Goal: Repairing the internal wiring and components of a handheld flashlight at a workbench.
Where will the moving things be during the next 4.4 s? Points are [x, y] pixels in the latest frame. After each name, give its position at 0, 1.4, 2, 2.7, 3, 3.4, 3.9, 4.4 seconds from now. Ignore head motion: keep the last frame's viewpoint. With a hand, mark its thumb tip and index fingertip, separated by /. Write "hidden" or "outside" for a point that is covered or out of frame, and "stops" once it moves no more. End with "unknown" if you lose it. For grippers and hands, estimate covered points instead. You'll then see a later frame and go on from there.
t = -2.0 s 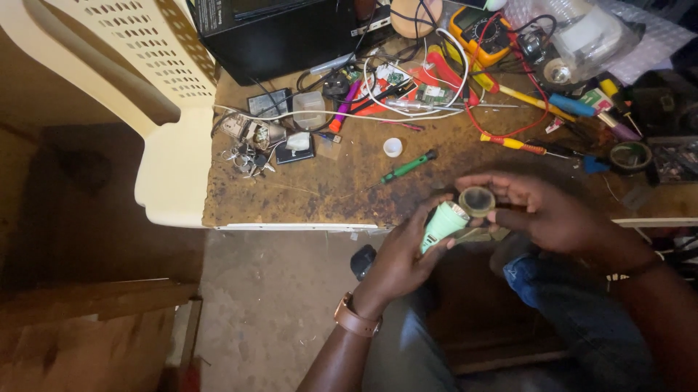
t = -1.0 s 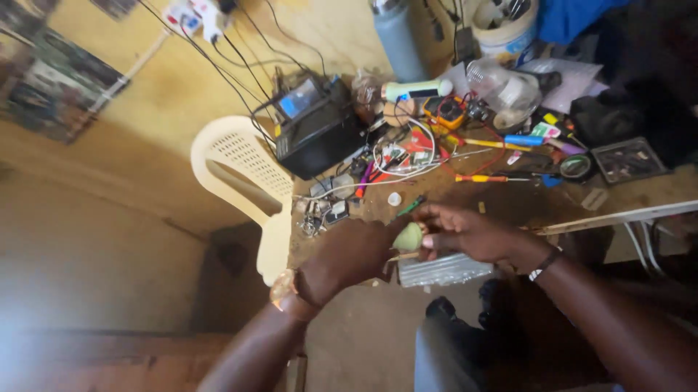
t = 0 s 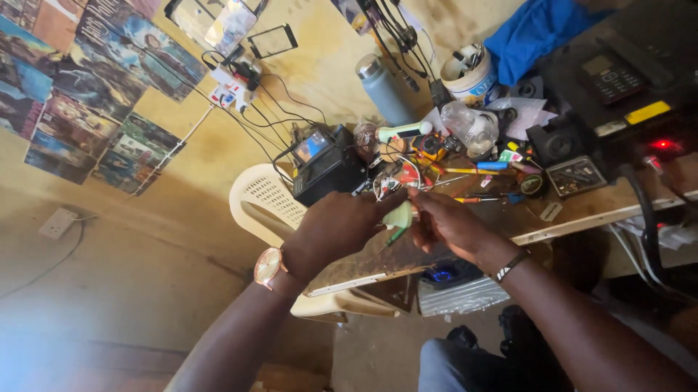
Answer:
mint green flashlight: [396, 216] [390, 216] [381, 216] [379, 216] [382, 221] stops
left hand: [379, 229]/[404, 195] [379, 230]/[397, 191] [374, 232]/[384, 197] [372, 232]/[381, 199] [377, 235]/[386, 203] stops
right hand: [409, 188]/[411, 216] [417, 175]/[411, 229] [402, 215]/[394, 198] [399, 229]/[392, 191] [401, 213]/[398, 210] [405, 201]/[399, 203] [400, 223]/[394, 209] [406, 218]/[397, 192]

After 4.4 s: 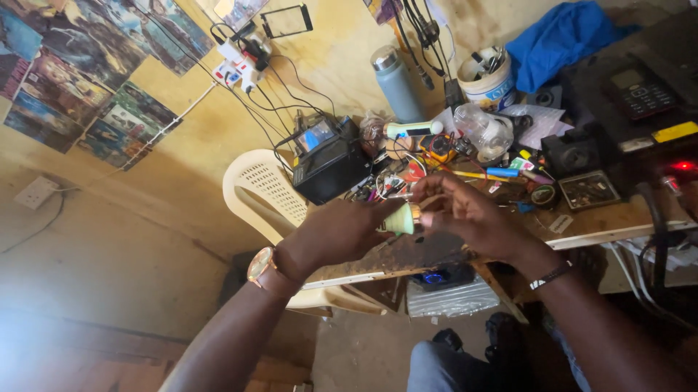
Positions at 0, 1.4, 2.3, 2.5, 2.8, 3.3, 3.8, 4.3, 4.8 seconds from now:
mint green flashlight: [398, 220] [397, 216] [399, 220] [402, 219] [412, 216] [429, 209] [438, 214] [446, 217] [424, 227]
left hand: [389, 236]/[400, 202] [390, 231]/[398, 199] [397, 239]/[392, 213] [401, 237]/[392, 214] [413, 236]/[401, 213] [431, 226]/[416, 206] [447, 233]/[451, 212] [455, 231]/[449, 210] [429, 231]/[425, 228]
right hand: [423, 218]/[415, 190] [425, 209]/[416, 187] [414, 221]/[413, 204] [416, 212]/[412, 205] [425, 204]/[422, 201] [440, 188]/[442, 192] [447, 185]/[442, 197] [454, 189]/[454, 202] [434, 200]/[441, 203]

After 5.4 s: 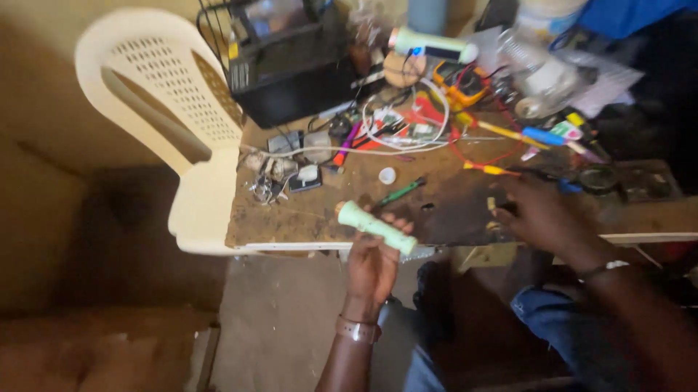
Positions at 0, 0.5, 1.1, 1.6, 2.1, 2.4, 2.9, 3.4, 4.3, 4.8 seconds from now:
mint green flashlight: [376, 228] [340, 220] [331, 222] [334, 225] [333, 225] [332, 223] [336, 224] [322, 254] [304, 255] [302, 253]
white plastic dome cap: [387, 175] [387, 175] [392, 191] [380, 224] [369, 229] [370, 230] [383, 235] [376, 241] [366, 251] [354, 258]
left hand: [382, 236]/[372, 207] [351, 228]/[348, 208] [344, 222]/[340, 211] [349, 223]/[342, 215] [346, 222]/[341, 212] [347, 222]/[341, 213] [332, 230]/[340, 210] [311, 232]/[315, 242] [294, 237]/[292, 232] [293, 237]/[289, 231]
right hand: [498, 214]/[491, 185] [394, 188]/[386, 167] [388, 203]/[378, 177] [376, 239]/[375, 215] [360, 241]/[359, 220] [363, 238]/[362, 220] [357, 238]/[362, 229] [344, 274]/[356, 261] [352, 262]/[349, 248] [350, 271]/[346, 251]

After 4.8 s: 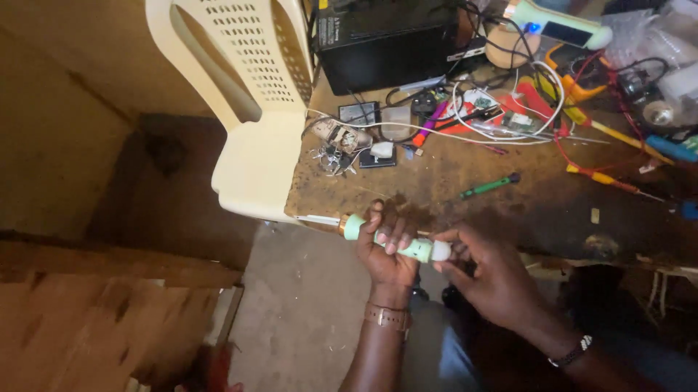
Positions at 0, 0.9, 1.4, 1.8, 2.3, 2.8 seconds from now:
mint green flashlight: [388, 237] [420, 233] [413, 237] [411, 239] [413, 235] [338, 230]
white plastic dome cap: [441, 250] [468, 252] [457, 254] [453, 254] [458, 254] [378, 247]
left hand: [380, 218]/[378, 212] [415, 211]/[408, 205] [408, 216]/[400, 220] [406, 219]/[397, 222] [411, 213]/[406, 212] [317, 207]/[329, 223]
right hand: [437, 264]/[434, 242] [462, 260]/[465, 238] [454, 270]/[457, 249] [452, 269]/[455, 251] [455, 271]/[459, 248] [384, 190]/[381, 175]

